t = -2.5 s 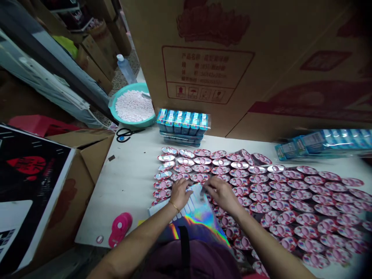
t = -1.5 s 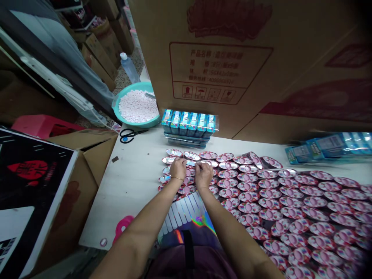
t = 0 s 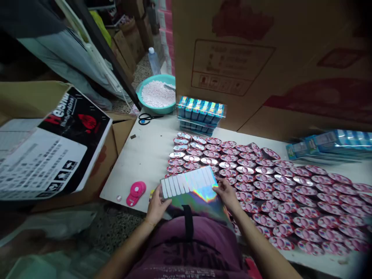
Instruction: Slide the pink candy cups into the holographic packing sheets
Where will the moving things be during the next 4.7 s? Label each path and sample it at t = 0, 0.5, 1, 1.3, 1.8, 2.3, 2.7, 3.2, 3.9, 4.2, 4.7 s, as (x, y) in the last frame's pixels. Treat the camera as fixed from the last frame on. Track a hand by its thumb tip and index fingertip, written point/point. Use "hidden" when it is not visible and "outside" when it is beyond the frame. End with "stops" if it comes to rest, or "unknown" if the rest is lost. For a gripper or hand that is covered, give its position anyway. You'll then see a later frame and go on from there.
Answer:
holographic sticker sheet: (193, 194) (192, 206) (196, 229) (205, 236) (209, 211) (210, 197) (209, 193) (210, 195) (206, 191) stops
holographic sticker strip: hidden hidden hidden hidden hidden hidden (182, 180) (180, 183) (188, 167) (193, 151) (195, 150)
left hand: (169, 199)/(162, 184) (168, 193)/(169, 188) (175, 205)/(177, 203) (183, 215)/(186, 213) (182, 186)/(182, 189) (182, 178)/(179, 184) (179, 176)/(176, 184) (179, 177)/(178, 184) (183, 165)/(183, 166) (187, 153)/(186, 150) (188, 149)/(189, 145)
right hand: (213, 187)/(214, 178) (219, 192)/(219, 179) (224, 207)/(223, 204) (193, 215)/(193, 213) (232, 183)/(231, 184) (185, 184)/(180, 179) (187, 177)/(185, 178) (183, 184)/(182, 184) (193, 165)/(195, 169) (198, 153)/(198, 158) (201, 150)/(200, 154)

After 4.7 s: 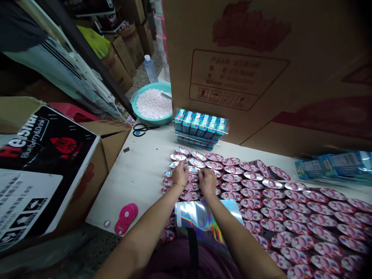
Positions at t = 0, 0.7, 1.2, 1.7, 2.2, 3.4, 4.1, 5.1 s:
holographic sticker strip: hidden hidden hidden hidden (183, 205) (188, 180) stops
left hand: (187, 168)/(187, 163) (185, 168)/(186, 163) (185, 168)/(186, 163) (185, 176)/(187, 169) (183, 208)/(184, 205) (184, 180)/(183, 175) (184, 177)/(184, 170) (180, 208)/(179, 210)
right hand: (201, 171)/(200, 174) (201, 170)/(201, 173) (202, 170)/(202, 172) (207, 181)/(202, 174) (185, 209)/(181, 201) (196, 180)/(195, 182) (197, 177)/(197, 179) (188, 209)/(185, 202)

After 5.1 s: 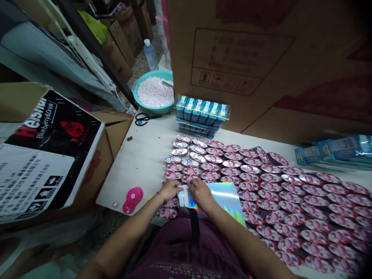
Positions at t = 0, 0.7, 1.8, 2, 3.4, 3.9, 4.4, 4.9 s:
holographic sticker sheet: (213, 203) (211, 202) (208, 203) (208, 203) (217, 203) (194, 195) (196, 207) (206, 205)
holographic sticker strip: (187, 187) (189, 186) (191, 176) (191, 171) hidden hidden hidden (192, 171)
holographic sticker strip: hidden hidden hidden hidden hidden hidden (172, 205) (178, 184)
left hand: (182, 189)/(181, 191) (182, 186)/(182, 187) (185, 174)/(185, 176) (184, 170)/(184, 171) (188, 190)/(188, 190) (184, 196)/(182, 194) (163, 200)/(170, 196) (176, 182)/(173, 178)
right hand: (190, 190)/(186, 184) (195, 185)/(192, 181) (197, 175)/(197, 178) (198, 170)/(198, 174) (200, 197)/(192, 192) unknown

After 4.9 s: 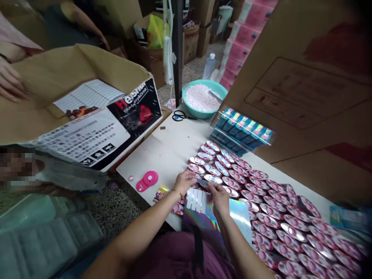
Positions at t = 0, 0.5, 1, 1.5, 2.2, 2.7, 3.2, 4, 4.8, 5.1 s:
holographic sticker sheet: (216, 219) (216, 219) (216, 219) (216, 219) (217, 216) (216, 216) (221, 222) (237, 214) stops
holographic sticker strip: (201, 183) (197, 169) stops
holographic sticker strip: hidden hidden hidden hidden hidden (207, 195) (227, 199) (242, 168) (242, 163) (244, 162)
left hand: (200, 180)/(196, 175) (192, 166)/(190, 160) (192, 165)/(192, 158) (191, 164)/(190, 162) (206, 193)/(203, 193) (204, 192)/(201, 192) (210, 186)/(208, 189) (239, 159)/(238, 161) (238, 156)/(236, 151) (225, 193)/(221, 187)
right hand: (209, 183)/(208, 185) (205, 170)/(203, 171) (204, 170)/(203, 171) (205, 174)/(202, 170) (215, 203)/(209, 194) (211, 197)/(208, 190) (237, 199)/(235, 202) (255, 168)/(251, 171) (258, 166)/(254, 165) (238, 191)/(233, 187)

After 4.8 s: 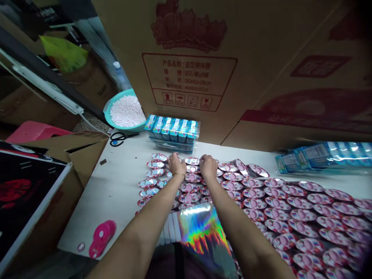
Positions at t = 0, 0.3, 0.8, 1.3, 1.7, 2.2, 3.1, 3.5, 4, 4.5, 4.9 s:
holographic sticker strip: hidden hidden (179, 213) (179, 213) (178, 213) (185, 203) (194, 167) stops
holographic sticker strip: hidden hidden hidden hidden hidden hidden hidden hidden hidden (182, 210) (192, 199)
left hand: (184, 158)/(180, 154) (180, 209)/(176, 203) (174, 215)/(172, 214) (174, 213)/(172, 214) (174, 214)/(172, 216) (175, 202)/(180, 207) (188, 166)/(187, 161) (188, 167)/(187, 160) (183, 195)/(183, 190) (178, 212)/(177, 212) (183, 198)/(186, 201)
right hand: (204, 158)/(201, 158) (189, 202)/(185, 198) (186, 223)/(181, 218) (185, 221)/(178, 214) (184, 224)/(177, 216) (190, 205)/(191, 209) (203, 168)/(202, 170) (203, 167)/(202, 167) (206, 184)/(199, 177) (189, 220)/(182, 214) (199, 199)/(199, 203)

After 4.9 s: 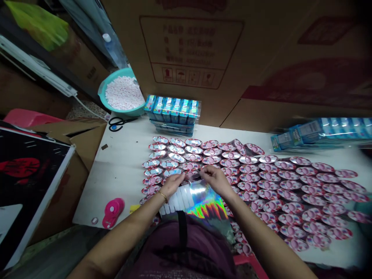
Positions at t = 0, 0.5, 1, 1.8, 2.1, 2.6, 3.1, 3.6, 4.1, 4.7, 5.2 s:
holographic sticker strip: (194, 175) (193, 159) stops
holographic sticker strip: hidden hidden hidden (189, 186) (195, 189) (191, 169) (191, 165) stops
holographic sticker strip: hidden hidden hidden hidden hidden hidden hidden hidden (192, 187) (196, 179) (192, 177)
left hand: (186, 175)/(188, 178) (187, 159)/(186, 161) (186, 156)/(185, 154) (184, 187)/(182, 188) (186, 184)/(185, 185) (186, 167)/(186, 168) (185, 165)/(185, 163) (182, 179)/(184, 173) (187, 187)/(186, 188) (189, 177)/(190, 180) (187, 177)/(186, 174)
right hand: (200, 174)/(200, 177) (201, 159)/(200, 161) (202, 157)/(202, 156) (196, 191)/(189, 186) (200, 186)/(198, 189) (199, 166)/(198, 168) (199, 165)/(199, 165) (206, 173)/(200, 167) (201, 192)/(195, 188) (202, 174)/(201, 178) (199, 175)/(199, 177)

